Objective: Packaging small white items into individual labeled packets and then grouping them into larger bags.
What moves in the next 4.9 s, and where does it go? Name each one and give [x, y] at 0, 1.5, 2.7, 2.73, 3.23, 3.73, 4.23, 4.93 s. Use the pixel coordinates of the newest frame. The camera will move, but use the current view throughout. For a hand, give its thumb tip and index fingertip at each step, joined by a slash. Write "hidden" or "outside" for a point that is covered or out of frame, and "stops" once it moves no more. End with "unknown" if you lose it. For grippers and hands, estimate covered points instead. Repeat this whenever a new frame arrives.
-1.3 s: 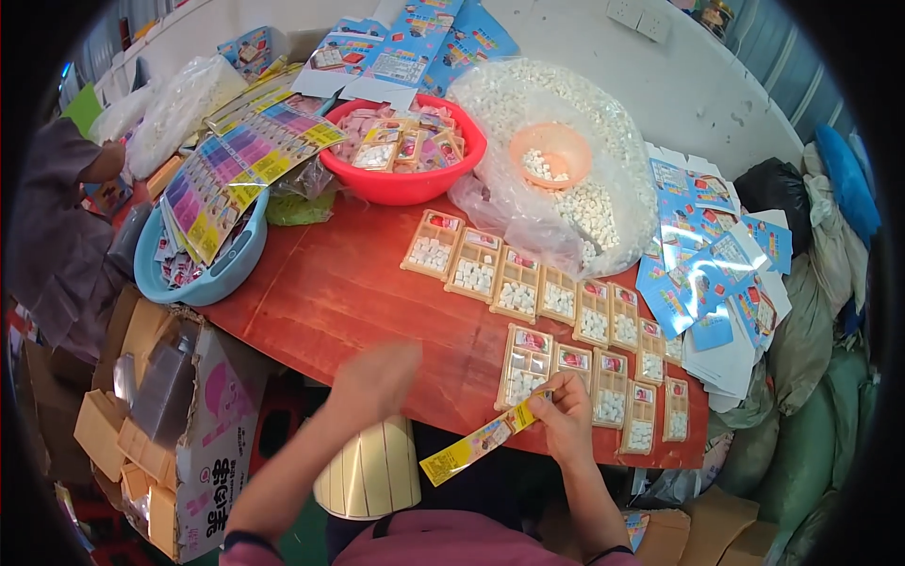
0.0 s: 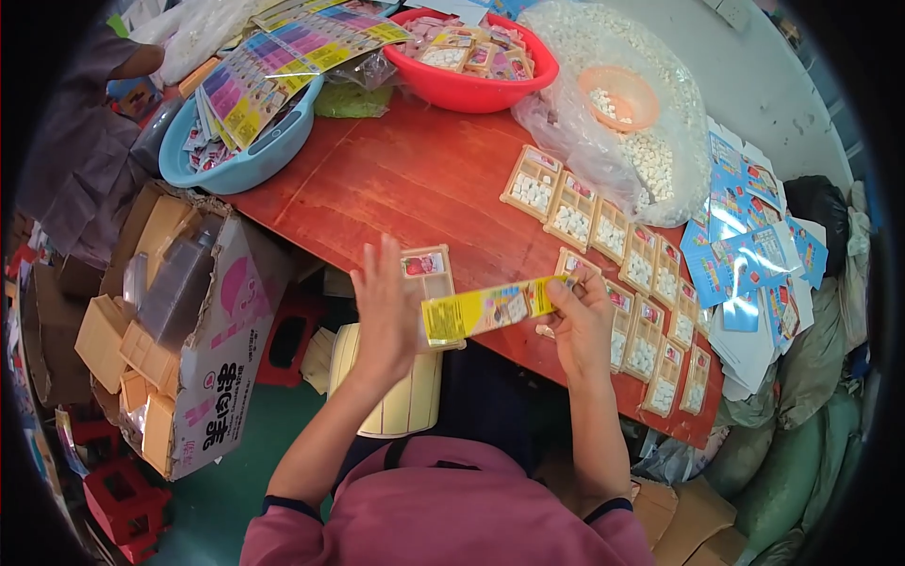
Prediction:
tan tray packet of white candies: [430, 293] [429, 308] [437, 309] [437, 309] [398, 327] [397, 317] [431, 280] [483, 59]
yellow label strip: [495, 307] [436, 299] [433, 298] [433, 298] [399, 317] [396, 307] [429, 274] [487, 48]
left hand: [421, 290]/[389, 242] [399, 304]/[400, 306] [409, 310]/[426, 291] [410, 309]/[429, 290] [381, 297]/[424, 293] [389, 301]/[415, 301] [408, 280]/[398, 264] [439, 285]/[440, 264]
right hand: [554, 281]/[567, 278] [464, 289]/[488, 275] [457, 279]/[466, 278] [455, 278]/[463, 278] [398, 306]/[426, 291] [420, 287]/[428, 288] [446, 305]/[444, 289] [501, 66]/[487, 71]

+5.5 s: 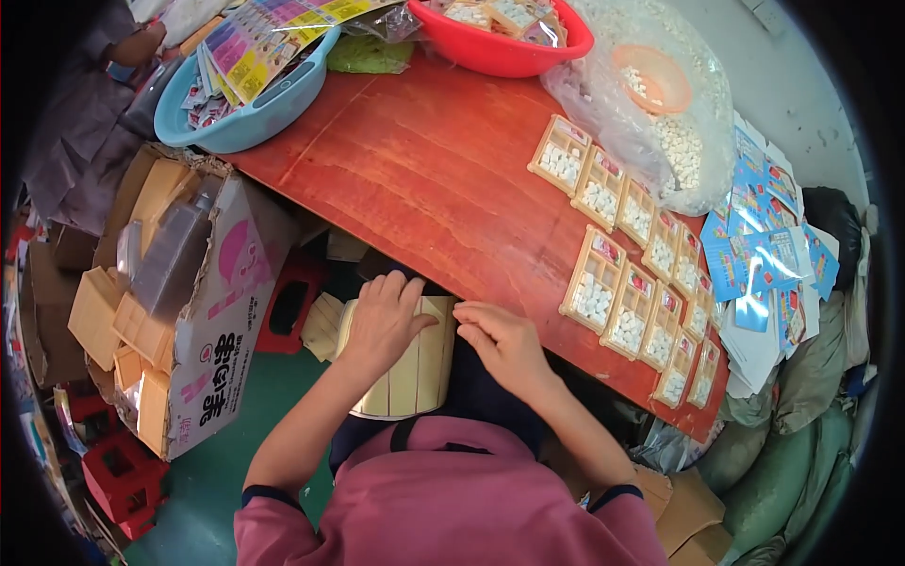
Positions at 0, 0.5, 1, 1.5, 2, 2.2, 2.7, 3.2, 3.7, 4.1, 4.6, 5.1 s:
multicolored label sheet: [402, 359] [356, 362] [238, 395] [284, 390] [337, 388] [345, 377] [383, 358] [395, 376] [394, 376] [389, 378] [403, 381] [426, 394]
yellow label strip: hidden hidden [152, 443] [201, 411] [276, 427] [282, 411] [364, 364] [374, 380] [374, 382] [374, 384] [388, 389] [423, 396]
left hand: [425, 322]/[414, 290] [305, 343]/[300, 335] [159, 314]/[185, 325] [208, 331]/[235, 346] [250, 393]/[259, 367] [256, 368]/[266, 354] [364, 308]/[367, 307] [368, 323]/[372, 330] [361, 323]/[369, 342] [358, 332]/[367, 333] [373, 339]/[385, 343] [423, 362]/[424, 372]
right hand: [461, 331]/[460, 313] [413, 356]/[435, 291] [359, 373]/[359, 275] [403, 286]/[412, 231] [416, 307]/[417, 277] [428, 290]/[431, 263] [454, 298]/[461, 276] [413, 324]/[407, 300] [399, 338]/[383, 321] [396, 337]/[393, 323] [397, 346]/[396, 340] [438, 362]/[438, 363]

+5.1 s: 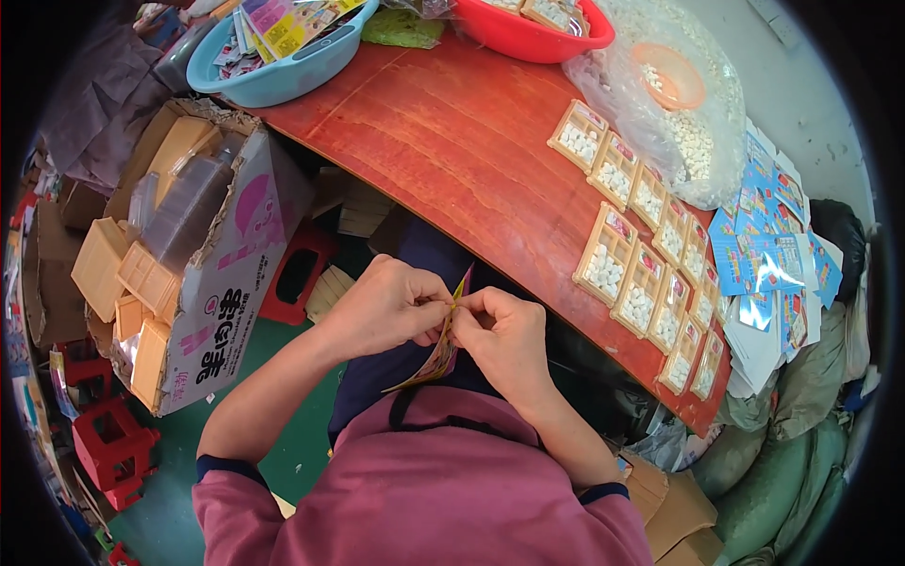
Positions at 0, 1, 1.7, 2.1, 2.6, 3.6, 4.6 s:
multicolored label sheet: [441, 344] [435, 343] [415, 338] [408, 308] stops
yellow label strip: [438, 344] [438, 328] [398, 310] [586, 417] [647, 360] [580, 270] [536, 257]
tan tray packet of white candies: [605, 253] [605, 253] [605, 253] [605, 253] [601, 251] [531, 270] [531, 270]
left hand: [443, 306]/[442, 319] [426, 292]/[429, 299] [407, 276]/[409, 288] [359, 248]/[348, 202] [610, 302]/[621, 242] [512, 268]/[510, 236] [488, 250]/[476, 261]
right hand: [456, 310]/[456, 312] [460, 303]/[456, 310] [429, 304]/[425, 283] [634, 401]/[637, 397] [696, 373]/[694, 362] [652, 279]/[638, 266] [565, 267]/[576, 271]

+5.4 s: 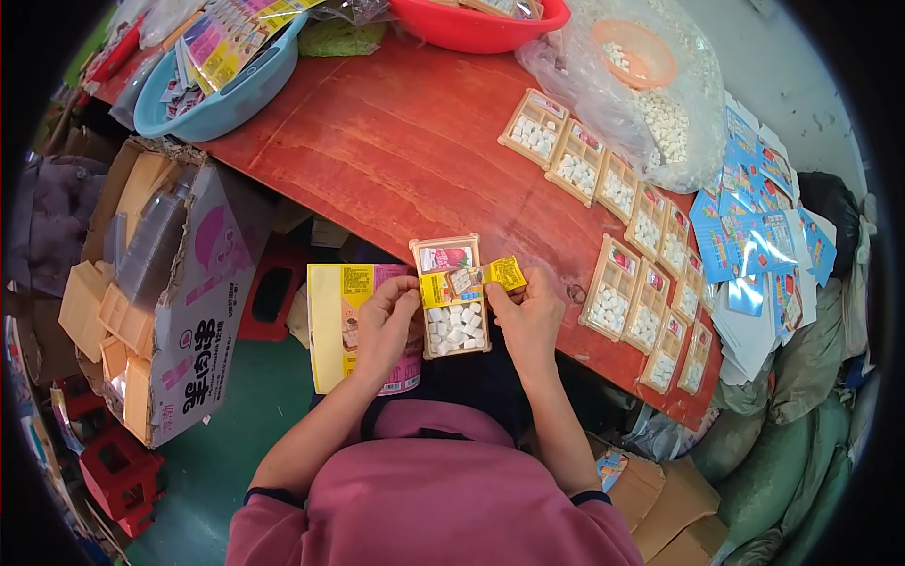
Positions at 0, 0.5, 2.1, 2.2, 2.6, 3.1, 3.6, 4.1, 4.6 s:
yellow label strip: [467, 282] [468, 283] [412, 188] [411, 185] [406, 184] [425, 260] [445, 246] [454, 245] [464, 244]
tan tray packet of white candies: [452, 297] [455, 295] [421, 195] [417, 191] [406, 186] [426, 271] [443, 261] [455, 260] [458, 253]
left hand: [414, 289]/[418, 286] [430, 294]/[431, 286] [391, 201]/[399, 184] [389, 198]/[396, 181] [371, 207]/[398, 191] [416, 282]/[392, 247] [442, 262]/[438, 224] [453, 258]/[455, 226] [452, 234]/[448, 231]
right hand: [491, 283]/[509, 282] [503, 274]/[507, 277] [443, 244]/[450, 229] [440, 243]/[447, 229] [432, 254]/[423, 216] [453, 260]/[455, 250] [458, 246]/[463, 231] [462, 239]/[470, 242] [473, 256]/[487, 239]

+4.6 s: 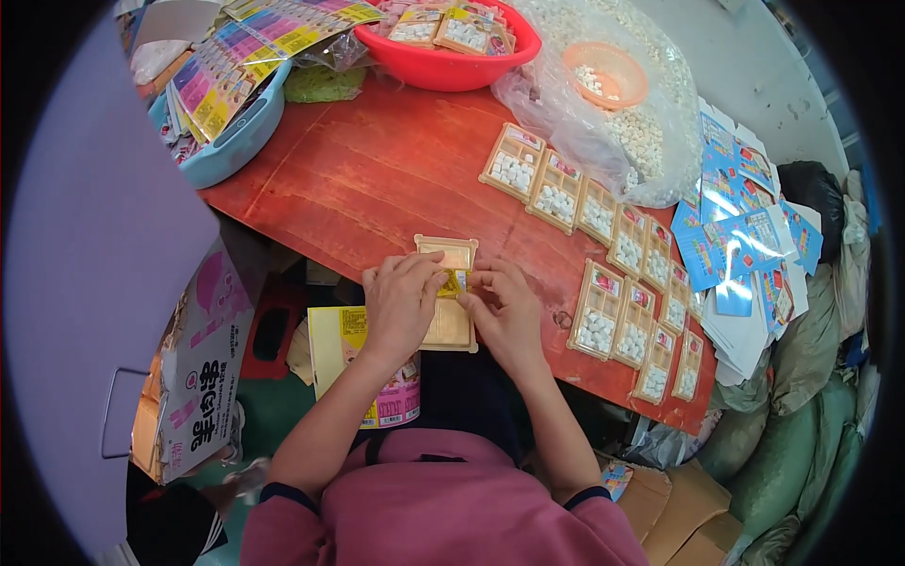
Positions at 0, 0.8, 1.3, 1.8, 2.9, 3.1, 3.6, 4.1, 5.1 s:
tan tray packet of white candies: [447, 294] [446, 295] [452, 292] [450, 286] [459, 279] [461, 280] [460, 278] [459, 275] [470, 278]
left hand: [440, 275]/[437, 271] [447, 279]/[441, 271] [449, 279]/[447, 251] [445, 259]/[441, 246] [461, 260]/[451, 258] [463, 263]/[452, 258] [462, 261]/[449, 246] [463, 259]/[451, 255] [477, 269]/[464, 255]
right hand: [462, 294]/[474, 277] [479, 285]/[481, 281] [482, 277]/[480, 276] [485, 272]/[484, 273] [481, 271]/[481, 272] [481, 272]/[483, 273] [482, 270]/[482, 273] [470, 282]/[473, 273] [434, 90]/[449, 74]

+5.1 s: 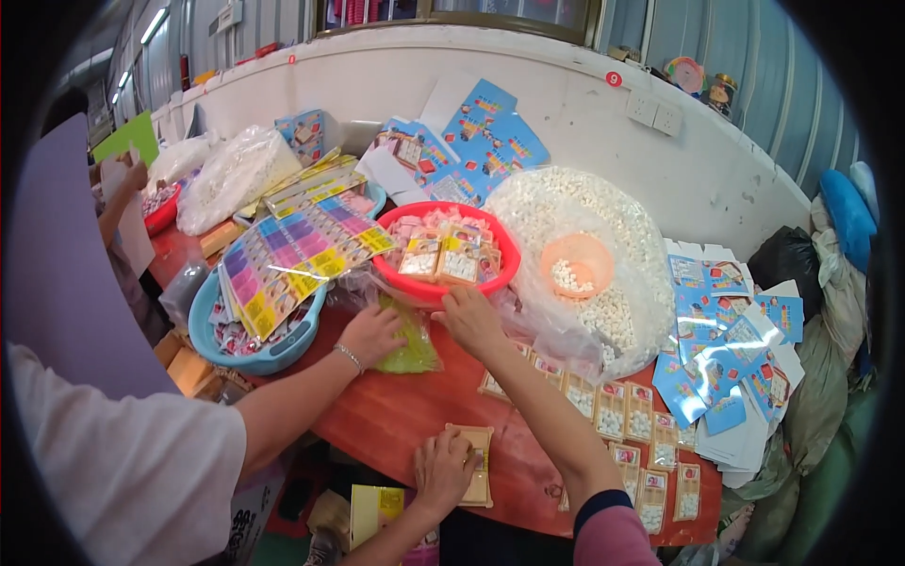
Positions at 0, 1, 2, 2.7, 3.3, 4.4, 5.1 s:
yellow label strip: hidden [480, 454] [476, 461] hidden hidden [432, 468] [432, 468]
red plastic basin of packets: [444, 253] [477, 293] stops
clear bag of green pieces: [406, 341] [406, 341] [406, 341] [417, 391] [421, 398] [378, 405] [378, 405]
large lavender divider board: [68, 269] [68, 269] [68, 269] [68, 269] [68, 269] [296, 189] [291, 181]
left hand: [478, 457]/[466, 448] [482, 456]/[468, 446] [475, 446]/[467, 439] [470, 454]/[462, 436] [425, 480]/[423, 469] [267, 370]/[267, 353] [256, 312]/[256, 296]
right hand: [435, 315]/[445, 300] [537, 345]/[527, 334] [474, 443]/[484, 397] [429, 427]/[426, 422] [383, 461]/[384, 390] [258, 411]/[292, 337] [263, 366]/[295, 307]

